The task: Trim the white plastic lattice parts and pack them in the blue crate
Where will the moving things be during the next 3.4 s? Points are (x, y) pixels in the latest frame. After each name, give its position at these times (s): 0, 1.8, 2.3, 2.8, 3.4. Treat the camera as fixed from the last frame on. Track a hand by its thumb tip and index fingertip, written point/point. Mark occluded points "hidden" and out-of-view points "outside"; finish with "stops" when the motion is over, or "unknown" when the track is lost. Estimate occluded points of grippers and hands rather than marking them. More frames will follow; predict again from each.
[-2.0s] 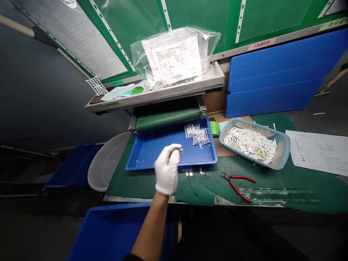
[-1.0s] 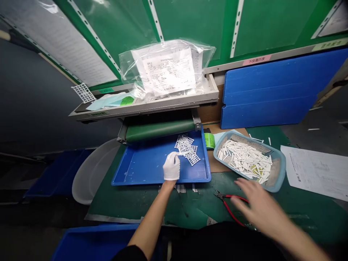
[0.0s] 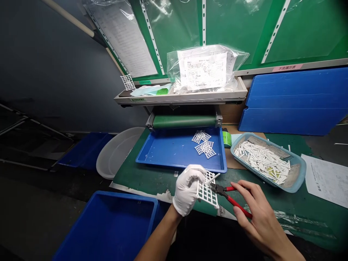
red-handled cutting pliers: (227, 194) (280, 156) (272, 149) (279, 157) (280, 159)
white plastic lattice: (208, 189) hidden (261, 152) (264, 158) (262, 158)
right hand: (236, 205)/(232, 184) (283, 165)/(282, 140) (274, 151)/(277, 147) (281, 163)/(280, 145) (293, 150)/(297, 146)

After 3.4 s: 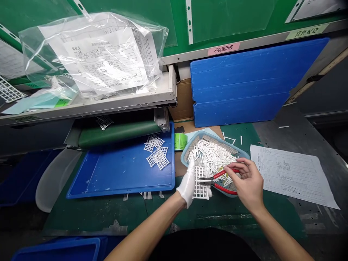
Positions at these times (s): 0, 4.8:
red-handled cutting pliers: (217, 181) outside
white plastic lattice: (201, 183) outside
left hand: (193, 159)/(210, 175) (96, 238)/(111, 234)
right hand: (229, 170)/(235, 161) outside

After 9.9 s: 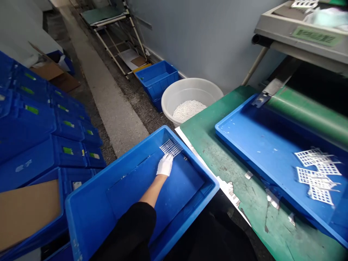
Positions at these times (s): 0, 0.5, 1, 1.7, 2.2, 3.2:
white plastic lattice: hidden (342, 176) outside outside hidden hidden
left hand: (170, 160)/(173, 158) (229, 155)/(225, 154) (345, 167)/(339, 171) outside outside unknown

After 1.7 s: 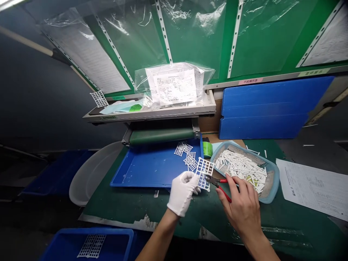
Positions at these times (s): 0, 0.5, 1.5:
red-handled cutting pliers: (220, 185) (222, 190) (253, 185)
white plastic lattice: (204, 174) (208, 182) (246, 192)
left hand: (200, 174)/(198, 180) (206, 183)/(202, 192) (250, 170)/(259, 184)
right hand: (219, 191)/(227, 176) (220, 196)/(230, 182) (254, 195)/(249, 164)

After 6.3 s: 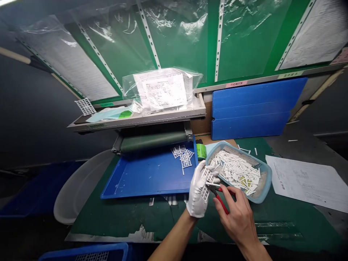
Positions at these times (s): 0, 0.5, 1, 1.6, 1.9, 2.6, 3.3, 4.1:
red-handled cutting pliers: (219, 193) (245, 192) (242, 181) (246, 180) (244, 179) (245, 173) (241, 168) (262, 173)
white plastic lattice: (208, 183) (233, 198) (229, 172) (237, 182) (235, 180) (232, 176) (229, 174) (229, 167)
left hand: (205, 174)/(204, 161) (244, 181)/(251, 188) (231, 162)/(228, 158) (241, 168)/(248, 174) unknown
right hand: (219, 198)/(223, 183) (246, 201)/(245, 174) (240, 181)/(244, 186) (248, 185)/(248, 169) (245, 180)/(250, 182) (248, 177)/(245, 167) (247, 170)/(243, 157) (239, 175)/(249, 175)

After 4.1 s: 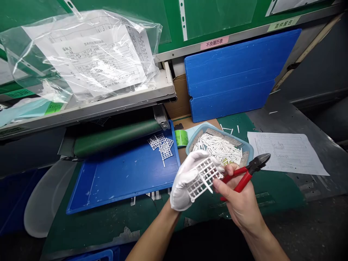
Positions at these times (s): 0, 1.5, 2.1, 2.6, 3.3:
red-handled cutting pliers: (245, 173) (244, 175) (231, 180) stops
white plastic lattice: (203, 178) (208, 182) (209, 184) (209, 186) (214, 194)
left hand: (200, 173)/(208, 156) (202, 176)/(206, 160) (205, 172)/(209, 160) (208, 171)/(211, 162) (216, 175)/(226, 169)
right hand: (218, 180)/(230, 175) (226, 183)/(231, 177) (232, 186)/(226, 166) (231, 184)/(221, 168) (234, 186)/(220, 168)

